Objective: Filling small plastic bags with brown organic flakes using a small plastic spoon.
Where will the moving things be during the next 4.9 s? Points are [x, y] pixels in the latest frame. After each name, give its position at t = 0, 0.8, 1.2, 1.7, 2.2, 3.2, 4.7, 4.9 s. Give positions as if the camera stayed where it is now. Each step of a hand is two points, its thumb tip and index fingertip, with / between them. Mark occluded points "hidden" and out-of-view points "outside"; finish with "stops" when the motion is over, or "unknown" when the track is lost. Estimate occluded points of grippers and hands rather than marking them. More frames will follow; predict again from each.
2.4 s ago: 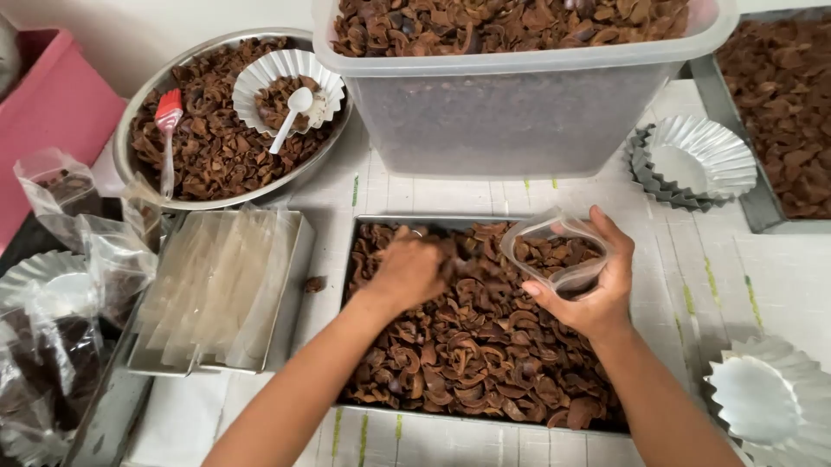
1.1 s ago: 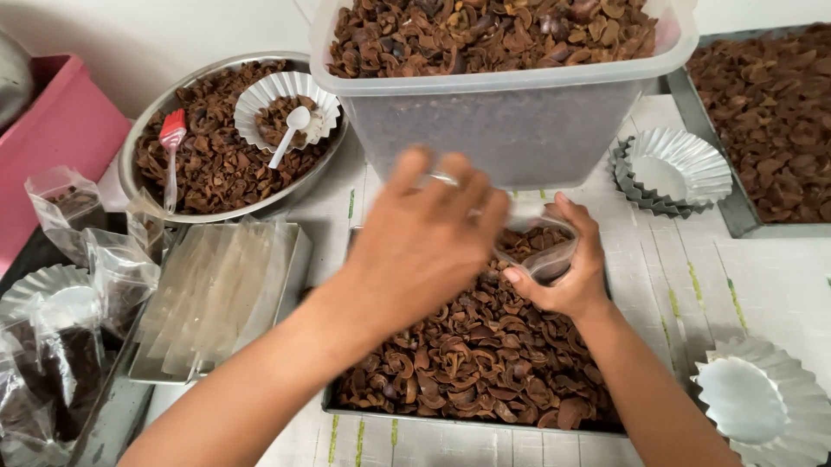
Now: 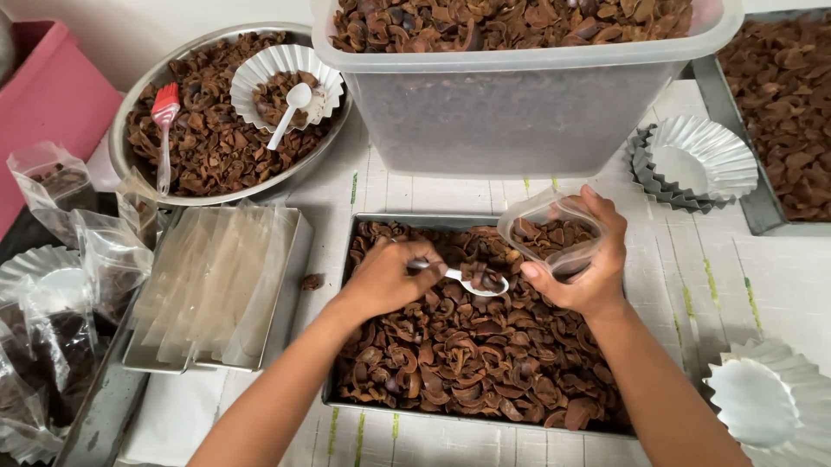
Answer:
white plastic spoon: [465, 278] [529, 257] [577, 241] [578, 235] [579, 228] [454, 269] [523, 212] [487, 219]
small clear plastic bag: [551, 235] [555, 240] [591, 250] [601, 244] [590, 239] [576, 237] [566, 263] [585, 258]
left hand: [441, 272]/[446, 272] [514, 206]/[523, 207] [559, 249]/[548, 230] [570, 233]/[550, 246] [551, 237]/[536, 235] [437, 277]/[438, 275] [486, 214]/[472, 221] [456, 231]/[451, 237]
right hand: [526, 262]/[590, 190] [516, 266]/[585, 194] [552, 262]/[624, 207] [560, 264]/[648, 196] [554, 265]/[619, 194] [543, 267]/[588, 201] [603, 243]/[587, 225] [620, 264]/[597, 216]

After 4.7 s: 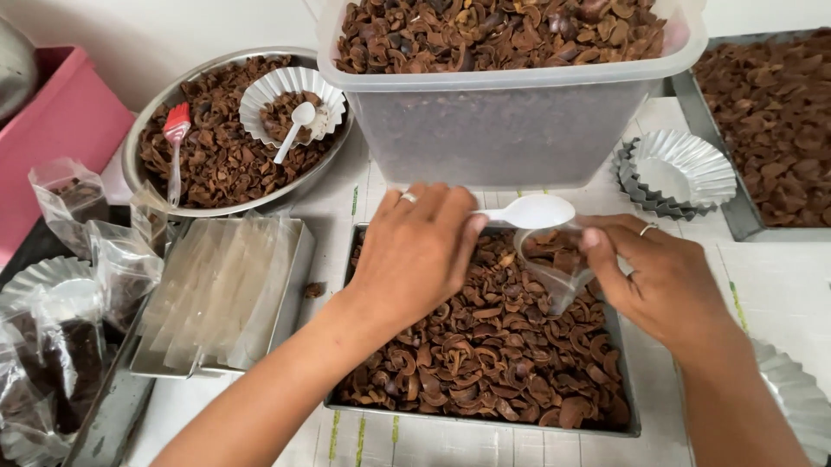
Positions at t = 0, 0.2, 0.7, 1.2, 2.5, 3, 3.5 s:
white plastic spoon: [513, 214] [483, 222] [422, 254] [397, 264] [535, 221] [397, 272] [405, 294]
small clear plastic bag: [556, 263] [575, 259] [588, 266] [574, 262] [562, 257] [584, 248] [589, 259]
left hand: [479, 215]/[466, 223] [451, 234]/[447, 240] [393, 262]/[386, 264] [370, 271]/[375, 268] [497, 217]/[498, 221] [378, 272]/[372, 272] [449, 294]/[437, 247]
right hand: [589, 243]/[574, 228] [606, 264]/[584, 220] [624, 249]/[601, 208] [598, 270]/[581, 212] [527, 289]/[604, 232] [554, 268]/[635, 206] [577, 280]/[600, 208]

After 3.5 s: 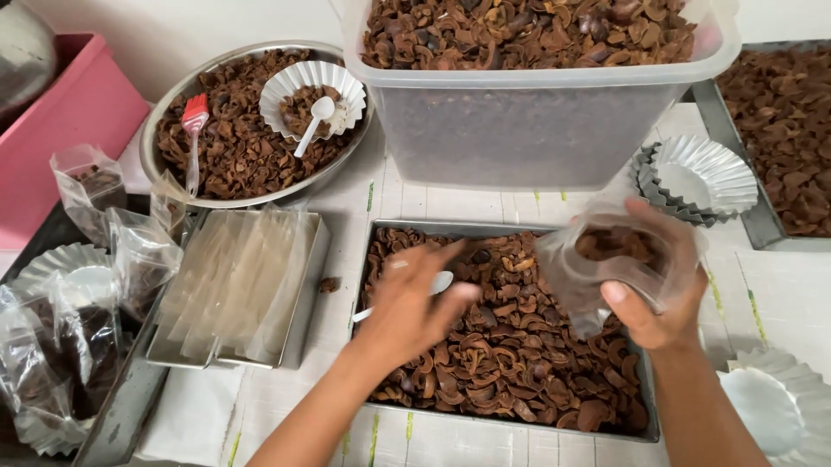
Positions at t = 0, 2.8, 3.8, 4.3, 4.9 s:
small clear plastic bag: [610, 262] [52, 224] stops
left hand: [474, 291]/[460, 244] [69, 192]/outside unknown

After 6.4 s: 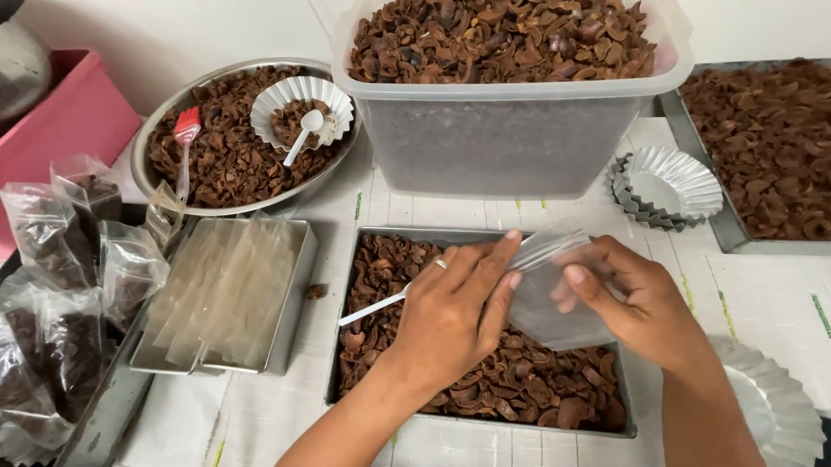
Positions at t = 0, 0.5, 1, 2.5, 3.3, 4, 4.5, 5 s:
white plastic spoon: [387, 302] [387, 302] [387, 302] [387, 302] [387, 302] [387, 302] [387, 302] [407, 292]
small clear plastic bag: [558, 292] [531, 272] [529, 275] [515, 304] [521, 299] [499, 286] [514, 295] [571, 299]
left hand: [514, 277]/[515, 236] [515, 277]/[506, 233] [502, 281]/[502, 250] [502, 276]/[496, 299] [486, 289]/[503, 292] [487, 313]/[496, 271] [490, 318]/[521, 295] [406, 295]/[398, 280]
right hand: [571, 280]/[558, 270] [489, 302]/[568, 202] [493, 290]/[570, 221] [552, 261]/[540, 264] [530, 256]/[525, 266] [489, 321]/[498, 238] [506, 337]/[510, 245] [570, 327]/[557, 258]

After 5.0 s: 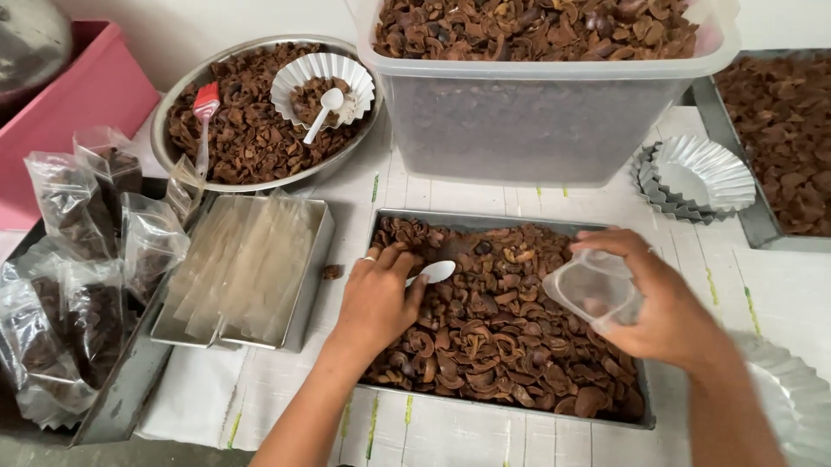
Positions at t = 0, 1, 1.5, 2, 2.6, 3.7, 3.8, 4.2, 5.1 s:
white plastic spoon: [423, 276] [426, 377] [443, 302] [433, 293] [450, 311] [452, 309] [455, 303] [390, 259] [450, 279]
small clear plastic bag: [593, 288] [557, 291] [555, 292] [559, 293] [557, 290] [559, 291] [561, 290] [553, 288] [544, 287]
left hand: [423, 279]/[414, 264] [350, 397]/[404, 381] [425, 317]/[432, 310] [410, 324]/[412, 319] [333, 281]/[339, 273] [435, 323]/[429, 309] [418, 328]/[430, 306] [375, 268]/[374, 268] [427, 275]/[434, 274]
right hand: [590, 317]/[581, 246] [534, 331]/[561, 255] [530, 325]/[559, 254] [528, 324]/[562, 252] [526, 322]/[558, 251] [527, 348]/[566, 246] [532, 344]/[567, 248] [520, 334]/[561, 246] [520, 344]/[553, 248]

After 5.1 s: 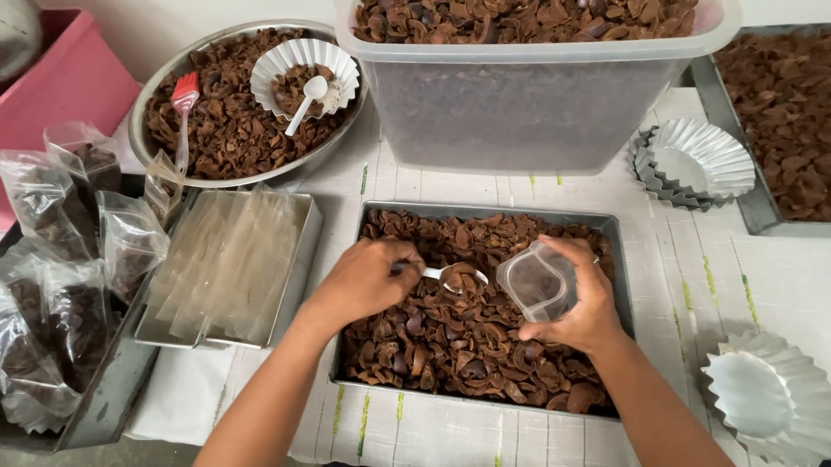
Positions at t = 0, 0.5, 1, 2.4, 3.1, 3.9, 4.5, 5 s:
white plastic spoon: [439, 275] [469, 258] [465, 226] [451, 259] [415, 237] [449, 293] [463, 258] [489, 238]
left hand: [415, 270]/[424, 269] [438, 255]/[430, 257] [429, 213]/[426, 224] [412, 257]/[419, 261] [382, 237]/[384, 234] [428, 297]/[436, 297] [428, 256]/[430, 261] [434, 235]/[442, 253]
right hand: [513, 338]/[547, 240] [505, 333]/[542, 236] [527, 329]/[555, 238] [509, 328]/[548, 234] [514, 325]/[549, 232] [512, 323]/[548, 232] [509, 322]/[546, 230] [528, 326]/[552, 233]

